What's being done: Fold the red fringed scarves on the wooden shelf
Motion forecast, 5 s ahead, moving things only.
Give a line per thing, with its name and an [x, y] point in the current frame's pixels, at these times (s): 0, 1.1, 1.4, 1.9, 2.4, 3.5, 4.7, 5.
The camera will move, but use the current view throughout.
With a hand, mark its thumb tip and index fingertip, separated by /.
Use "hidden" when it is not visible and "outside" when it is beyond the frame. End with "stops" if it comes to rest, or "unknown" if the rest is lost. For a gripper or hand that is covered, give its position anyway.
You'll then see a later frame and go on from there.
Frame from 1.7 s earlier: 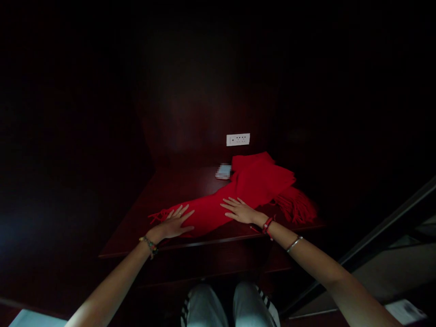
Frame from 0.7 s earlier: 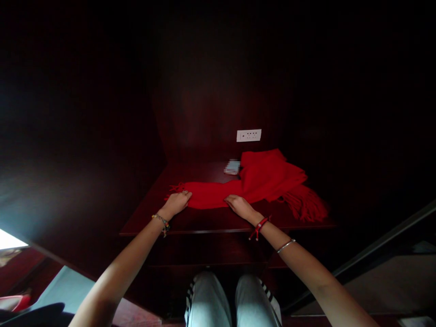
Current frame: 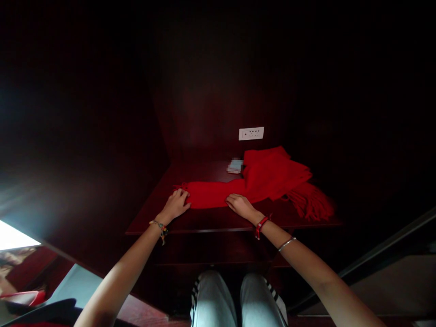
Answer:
left hand: [188, 203]/[189, 197] [190, 199]/[191, 202] [192, 202]/[192, 204] [201, 199]/[202, 195] [211, 198]/[206, 190] [212, 181]/[212, 185] [203, 186]/[206, 188] [205, 186]/[207, 188]
right hand: [227, 203]/[227, 204] [229, 202]/[227, 203] [231, 203]/[226, 203] [230, 209]/[226, 209] [219, 192]/[219, 183] [231, 194]/[230, 194] stops

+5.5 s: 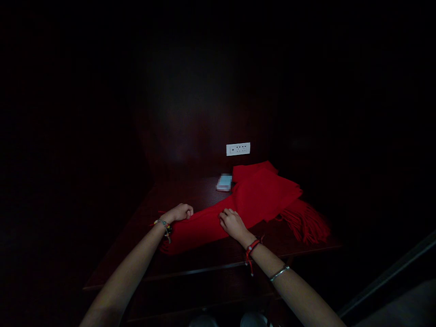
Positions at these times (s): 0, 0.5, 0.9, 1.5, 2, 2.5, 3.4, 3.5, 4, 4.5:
left hand: [186, 216]/[191, 218] [187, 207]/[190, 205] [205, 203]/[206, 206] [216, 206]/[216, 202] [216, 207]/[216, 201] [218, 204]/[216, 203] [225, 200]/[224, 200] [224, 200]/[224, 200] [227, 198]/[227, 199] [224, 201]/[221, 201]

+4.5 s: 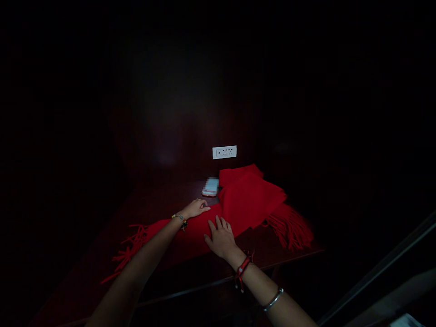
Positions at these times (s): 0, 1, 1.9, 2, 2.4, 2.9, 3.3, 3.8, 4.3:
red fringed scarf: [230, 209] [229, 212] [226, 216] [227, 216] stops
left hand: [210, 209]/[207, 208] [181, 241]/[184, 228] [147, 232]/[148, 232] [147, 233]/[151, 228] [144, 231]/[144, 233] [145, 236]/[150, 225] [134, 242]/[140, 233] [123, 258]/[131, 253] [136, 246]/[142, 238]
right hand: [205, 235]/[209, 220] [203, 234]/[207, 221] [191, 238]/[194, 224] [192, 238]/[195, 224] [194, 238]/[194, 225] [185, 255]/[180, 245] [187, 254]/[180, 245] [188, 254]/[181, 244] [187, 252]/[182, 241]

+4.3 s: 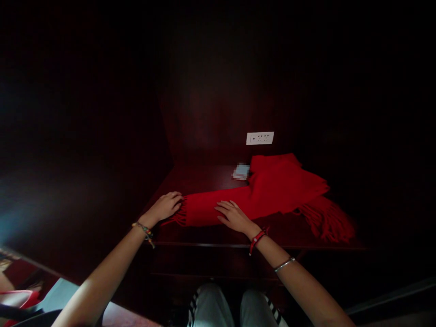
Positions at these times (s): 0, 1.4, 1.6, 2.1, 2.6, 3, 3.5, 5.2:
red fringed scarf: [256, 198] [255, 195] [256, 195] [254, 195] [253, 195] [253, 195] [267, 183] [280, 181]
left hand: [180, 204]/[184, 199] [184, 196]/[189, 194] [194, 206]/[198, 199] [204, 196]/[206, 191] [192, 197]/[192, 196] [193, 195]/[193, 193] [241, 140]/[244, 140] [259, 176]/[260, 174]
right hand: [218, 217]/[214, 208] [231, 212]/[229, 203] [224, 218]/[221, 208] [222, 223]/[216, 220] [210, 221]/[201, 218] [203, 221]/[199, 221] [278, 161]/[277, 161] [305, 167]/[304, 165]

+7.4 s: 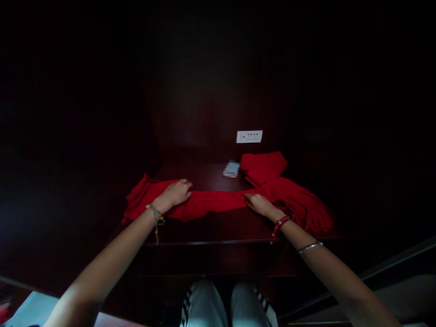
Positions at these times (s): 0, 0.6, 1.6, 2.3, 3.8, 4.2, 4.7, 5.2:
red fringed scarf: [221, 201] [224, 203] [226, 200] [229, 194] [216, 197] stops
left hand: [190, 193]/[193, 189] [182, 191]/[185, 191] [205, 201]/[205, 202] [200, 204]/[205, 199] [171, 193]/[177, 189] [163, 210]/[181, 209] [199, 208]/[202, 197] [196, 210]/[198, 199]
right hand: [248, 202]/[244, 197] [265, 203]/[257, 199] [252, 191]/[252, 191] [260, 185]/[258, 182] [228, 197]/[224, 197] [235, 202]/[226, 200] [225, 202]/[218, 193] [214, 210]/[209, 201]

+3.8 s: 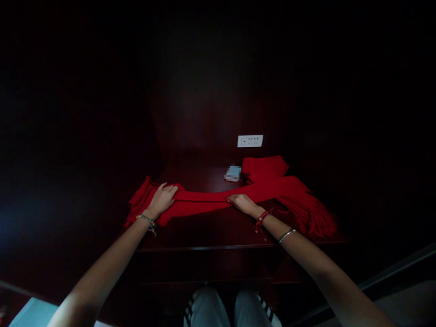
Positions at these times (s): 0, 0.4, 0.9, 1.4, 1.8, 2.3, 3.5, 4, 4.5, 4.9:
left hand: [174, 197]/[179, 193] [165, 214]/[184, 213] [201, 212]/[204, 201] [198, 213]/[200, 203] [186, 211]/[195, 202] [178, 211]/[180, 197] [153, 211]/[161, 207] [187, 204]/[193, 199] [192, 210]/[193, 201] [199, 205]/[202, 196]
right hand: [230, 201]/[226, 201] [237, 206]/[228, 204] [227, 206]/[220, 196] [217, 213]/[211, 205] [235, 210]/[230, 201] [214, 212]/[209, 204] [223, 209]/[214, 208] [217, 215]/[209, 208] [234, 205]/[233, 196] [237, 206]/[236, 196]

